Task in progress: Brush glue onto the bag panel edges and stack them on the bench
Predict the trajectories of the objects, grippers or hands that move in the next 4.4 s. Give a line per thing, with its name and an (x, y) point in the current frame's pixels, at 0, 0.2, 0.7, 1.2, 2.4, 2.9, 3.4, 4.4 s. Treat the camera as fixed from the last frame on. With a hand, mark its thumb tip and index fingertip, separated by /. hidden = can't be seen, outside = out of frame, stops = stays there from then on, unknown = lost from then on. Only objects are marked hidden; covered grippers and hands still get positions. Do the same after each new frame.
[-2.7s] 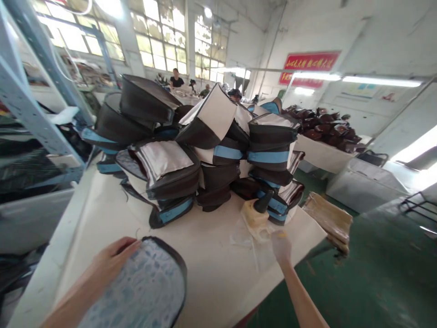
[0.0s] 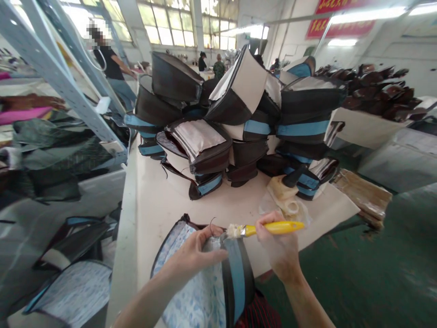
yellow-handled glue brush: (265, 229) (271, 230) (280, 226) (237, 223) (234, 221) (211, 225) (210, 228) (230, 221)
black bag with patterned and grey lining: (203, 277) (204, 274) (206, 278) (199, 280) (156, 296) (163, 298) (159, 299) (171, 281)
left hand: (228, 254)/(226, 243) (229, 253)/(230, 240) (211, 257)/(209, 249) (160, 257)/(167, 245) (183, 238)/(185, 236) (193, 234)/(197, 235) (185, 225)/(198, 234) (213, 250)/(210, 244)
right hand: (259, 221)/(259, 227) (261, 223)/(261, 229) (270, 219)/(270, 225) (230, 218)/(230, 224) (229, 217)/(231, 219) (208, 220)/(210, 224) (207, 224)/(209, 228) (226, 219)/(227, 221)

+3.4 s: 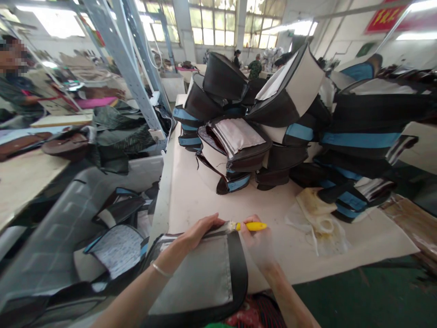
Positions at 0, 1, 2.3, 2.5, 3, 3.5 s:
yellow-handled glue brush: (246, 226) (271, 224) (275, 232) (282, 222) (291, 229) (269, 237)
black bag with patterned and grey lining: (195, 278) (210, 266) (210, 268) (213, 267) (249, 265) (243, 266)
left hand: (221, 217)/(230, 228) (248, 248)/(244, 241) (250, 254)/(248, 241) (247, 253)/(246, 239) (213, 254)/(211, 243) (205, 255)/(204, 243)
right hand: (244, 221)/(244, 226) (267, 221)/(266, 224) (268, 225)/(266, 229) (276, 221)/(274, 220) (290, 225)/(289, 226) (264, 240)/(261, 238)

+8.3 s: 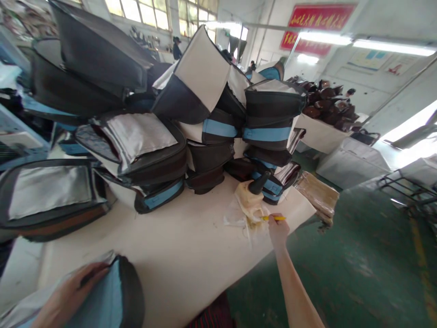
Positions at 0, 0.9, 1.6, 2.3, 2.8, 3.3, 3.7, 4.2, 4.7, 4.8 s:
yellow-handled glue brush: (272, 218) (205, 255) outside outside outside outside outside outside hidden hidden
black bag with plain blue and grey lining: (92, 301) outside outside hidden outside outside outside outside hidden hidden
left hand: (107, 268)/(108, 267) outside/(42, 322) outside/(43, 321) outside outside outside outside unknown
right hand: (270, 211)/(269, 216) (202, 255)/(206, 249) outside outside outside outside (99, 323)/outside outside unknown

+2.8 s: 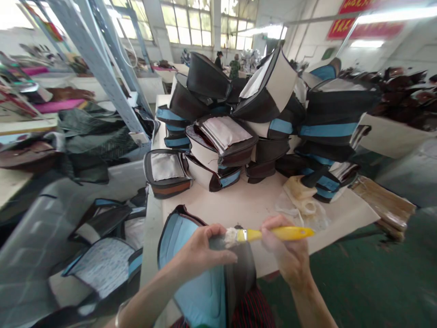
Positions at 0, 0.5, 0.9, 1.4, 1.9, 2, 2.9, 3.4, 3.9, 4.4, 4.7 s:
yellow-handled glue brush: (268, 234) (264, 223) (267, 222) (253, 220) (197, 249) (203, 247) (238, 227) (224, 226) (195, 230) (221, 219) (215, 220)
black bag with plain blue and grey lining: (206, 272) (207, 268) (206, 267) (196, 267) (172, 282) (170, 285) (154, 285) (154, 299) (147, 311) (144, 306) (148, 302)
left hand: (240, 257)/(230, 246) (239, 265)/(236, 242) (236, 262)/(236, 243) (162, 248)/(166, 236) (141, 265)/(140, 256) (134, 268)/(132, 259) (166, 229)/(168, 229) (191, 239)/(199, 233) (184, 238)/(190, 240) (198, 235)/(192, 241) (200, 245)/(199, 239)
right hand: (264, 229)/(265, 238) (262, 220)/(263, 229) (265, 215)/(265, 224) (251, 215)/(251, 216) (193, 253)/(184, 253) (200, 250)/(193, 249) (236, 223)/(237, 224) (221, 223)/(223, 225) (193, 225)/(194, 230) (219, 212)/(222, 216) (216, 213)/(219, 216)

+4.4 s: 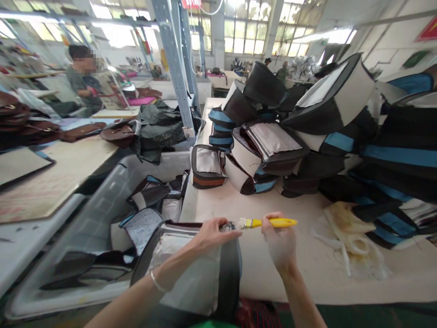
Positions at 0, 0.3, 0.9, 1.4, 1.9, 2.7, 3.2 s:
yellow-handled glue brush: (264, 223) (255, 223) (256, 218) (256, 227) (280, 221) (297, 245) (292, 244)
black bag with plain blue and grey lining: (188, 276) (191, 274) (197, 272) (197, 274) (225, 268) (246, 276) (243, 274)
left hand: (238, 232)/(229, 236) (238, 241)/(236, 236) (236, 250)/(235, 239) (238, 249)/(236, 239) (229, 263)/(234, 239) (219, 269)/(215, 253) (209, 272)/(208, 254)
right hand: (264, 216)/(265, 221) (258, 216)/(259, 220) (259, 212)/(260, 217) (256, 222)/(257, 229) (283, 213)/(284, 219) (288, 242)/(289, 246) (284, 240)/(284, 243)

